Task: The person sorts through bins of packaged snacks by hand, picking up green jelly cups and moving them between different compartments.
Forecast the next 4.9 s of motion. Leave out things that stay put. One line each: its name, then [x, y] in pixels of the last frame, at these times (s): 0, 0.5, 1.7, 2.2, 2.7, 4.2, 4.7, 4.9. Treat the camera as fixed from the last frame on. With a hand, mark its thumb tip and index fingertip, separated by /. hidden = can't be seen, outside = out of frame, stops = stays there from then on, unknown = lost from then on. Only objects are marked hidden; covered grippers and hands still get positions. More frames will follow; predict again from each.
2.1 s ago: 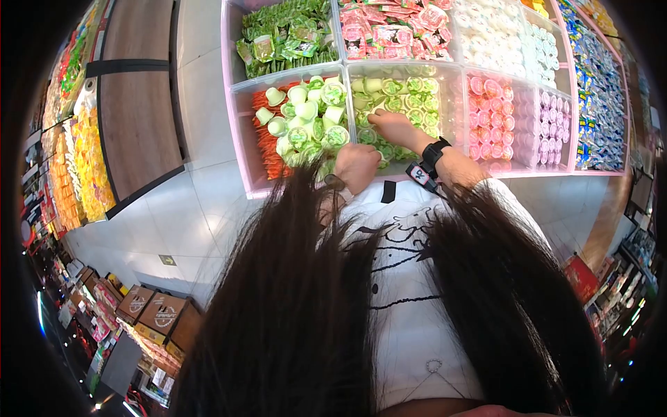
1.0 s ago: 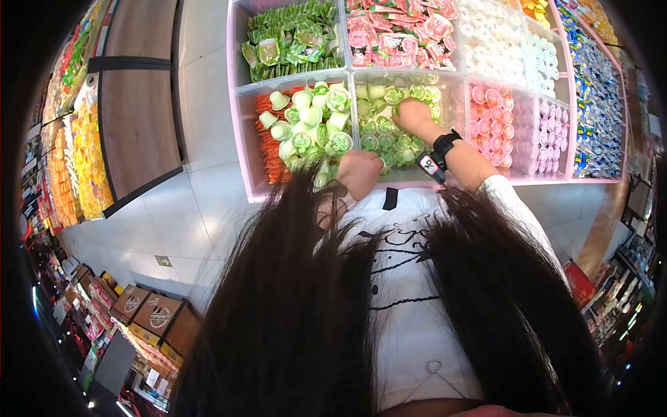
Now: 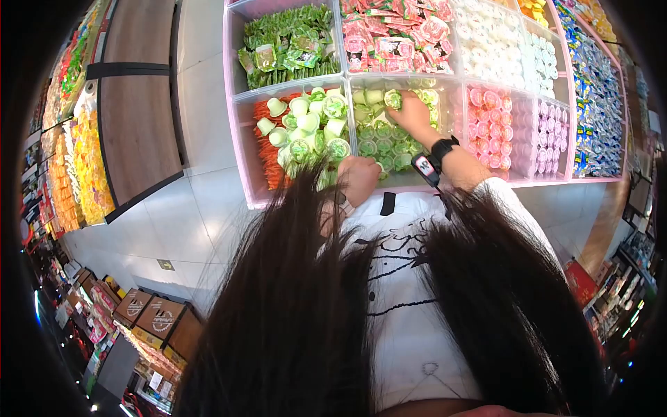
green jelly cup: [393, 99] [405, 141] [389, 159] [389, 158] [389, 157] [340, 150] [340, 156] [340, 159]
green jelly cup: hidden [392, 154] [372, 175] [374, 176] [374, 174] hidden hidden hidden
green jelly cup: [374, 96] [374, 96] [374, 96] [374, 96] [374, 96] [365, 96] [356, 115] [351, 123]
left hand: [378, 174]/[376, 174] [386, 142]/[388, 142] [389, 161]/[395, 158] [389, 160]/[394, 158] [390, 158]/[393, 157] [339, 165]/[331, 140] [341, 173]/[315, 148] [341, 170]/[317, 146]
right hand: [389, 111]/[401, 96] [403, 152]/[406, 128] [390, 106]/[394, 103] [391, 104]/[402, 99] [396, 103]/[399, 101] [363, 120]/[359, 91] [342, 171]/[317, 144] [341, 164]/[320, 140]

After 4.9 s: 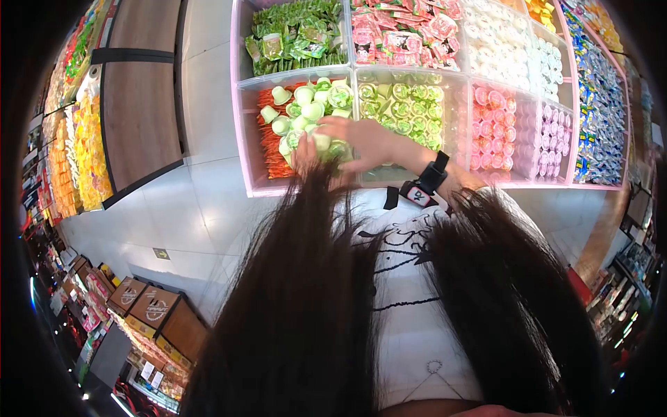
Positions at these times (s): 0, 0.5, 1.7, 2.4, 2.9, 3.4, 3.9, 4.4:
green jelly cup: [356, 114] [342, 140] stops
left hand: [343, 161]/[320, 136] [353, 166]/[332, 133] stops
right hand: [344, 154]/[324, 128] [393, 106]/[388, 101] [385, 94]/[385, 94] [387, 95]/[396, 92] [379, 97]/[387, 90] [381, 93]/[385, 87] [400, 106]/[402, 102] [404, 162]/[403, 150]

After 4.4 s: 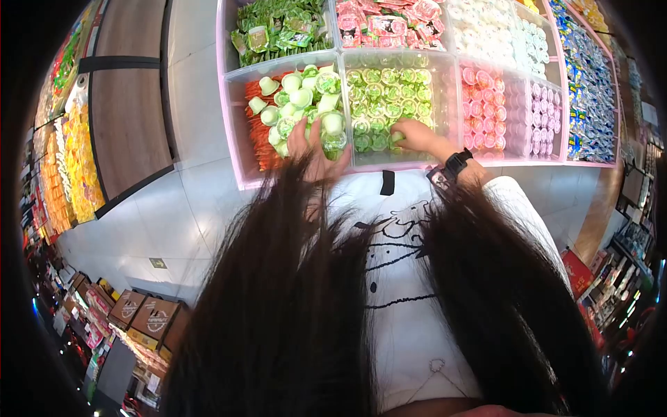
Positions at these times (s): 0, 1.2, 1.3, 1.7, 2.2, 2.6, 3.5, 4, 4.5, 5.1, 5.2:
green jelly cup: [332, 123] [332, 123] [332, 123] [335, 126] [335, 130] [350, 130] [382, 76] [375, 74] stops
left hand: [348, 148]/[319, 118] [343, 149]/[321, 124] [343, 149]/[320, 124] [341, 147]/[323, 134] [339, 149]/[326, 133] [342, 154]/[333, 132] unknown
right hand: [397, 145]/[394, 133] [362, 78]/[374, 72] [365, 77]/[378, 69] [335, 132]/[342, 115] [340, 144]/[347, 135] [354, 142]/[352, 119] [376, 83]/[389, 70] [371, 84]/[378, 68] [373, 86]/[386, 69] [342, 136]/[330, 118] [343, 133]/[329, 117]

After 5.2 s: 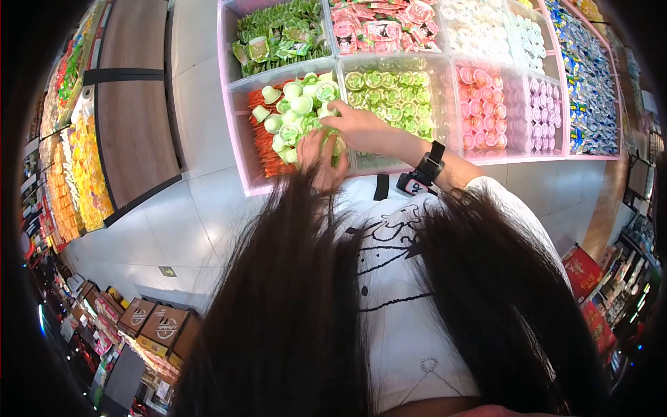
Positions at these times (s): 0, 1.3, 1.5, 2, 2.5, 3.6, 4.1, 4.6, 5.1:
green jelly cup: [327, 111] [390, 77] stops
green jelly cup: [327, 93] [327, 93] [327, 93] [327, 93] [325, 89] [399, 76] hidden hidden hidden
green jelly cup: hidden hidden hidden hidden [333, 128] [335, 109] [371, 94] [399, 84] [420, 78]
left hand: [342, 153]/[335, 134] [338, 155]/[330, 139] [338, 155]/[330, 139] [328, 156]/[319, 144] [330, 153]/[317, 139] [341, 120]/[332, 99] [416, 84]/[421, 71] [409, 89]/[411, 72] [410, 86]/[410, 73]
right hand: [343, 137]/[329, 123] [396, 78]/[401, 76] [395, 78]/[398, 76] [340, 119]/[332, 102] [332, 98]/[330, 89] [391, 84]/[402, 86] [418, 87]/[422, 90] stops

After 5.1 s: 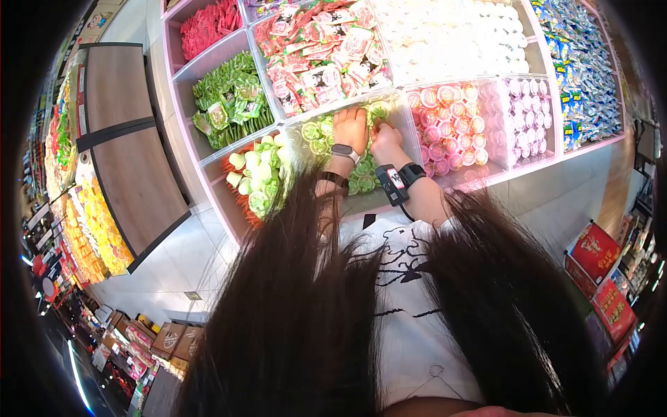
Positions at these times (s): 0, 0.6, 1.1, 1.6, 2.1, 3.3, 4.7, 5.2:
green jelly cup: hidden hidden hidden hidden hidden [300, 183] [339, 144] [341, 147]
left hand: [366, 125]/[364, 111] [367, 125]/[367, 121] [358, 126]/[359, 119] [357, 125]/[353, 119] [300, 214]/[290, 209] [295, 221]/[298, 203] [322, 151]/[319, 144] [325, 158]/[320, 149]
right hand: [377, 122]/[383, 120] [386, 118]/[383, 117] [382, 116]/[381, 117] [383, 128]/[380, 131] [363, 148]/[363, 151] [304, 194]/[298, 171] [336, 154]/[337, 132] [336, 155]/[341, 145]

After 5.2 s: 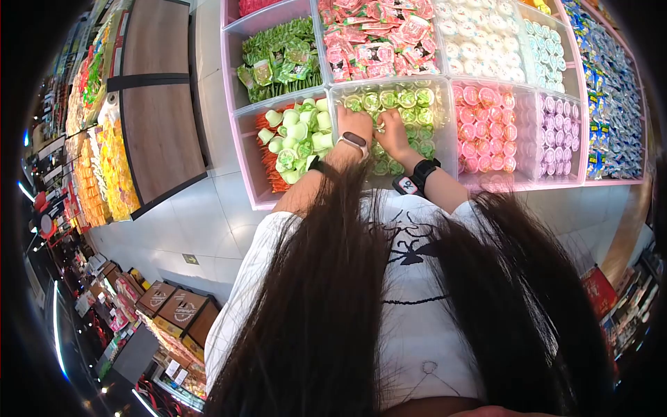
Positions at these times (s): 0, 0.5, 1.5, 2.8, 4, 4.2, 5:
green jelly cup: hidden hidden [290, 157] [399, 115] [392, 118] stops
green jelly cup: hidden [322, 160] [309, 165] [412, 131] [410, 116] hidden hidden
left hand: [363, 130]/[359, 121] [309, 167]/[301, 157] [298, 163]/[281, 150] [395, 127]/[397, 111] [290, 164]/[279, 152] [305, 162]/[291, 152] [336, 156]/[328, 146]
right hand: [373, 132]/[380, 122] [375, 133]/[380, 129] [318, 169]/[314, 154] [410, 119]/[413, 123] [416, 120]/[421, 128] [385, 124]/[391, 123] [405, 131]/[405, 132]

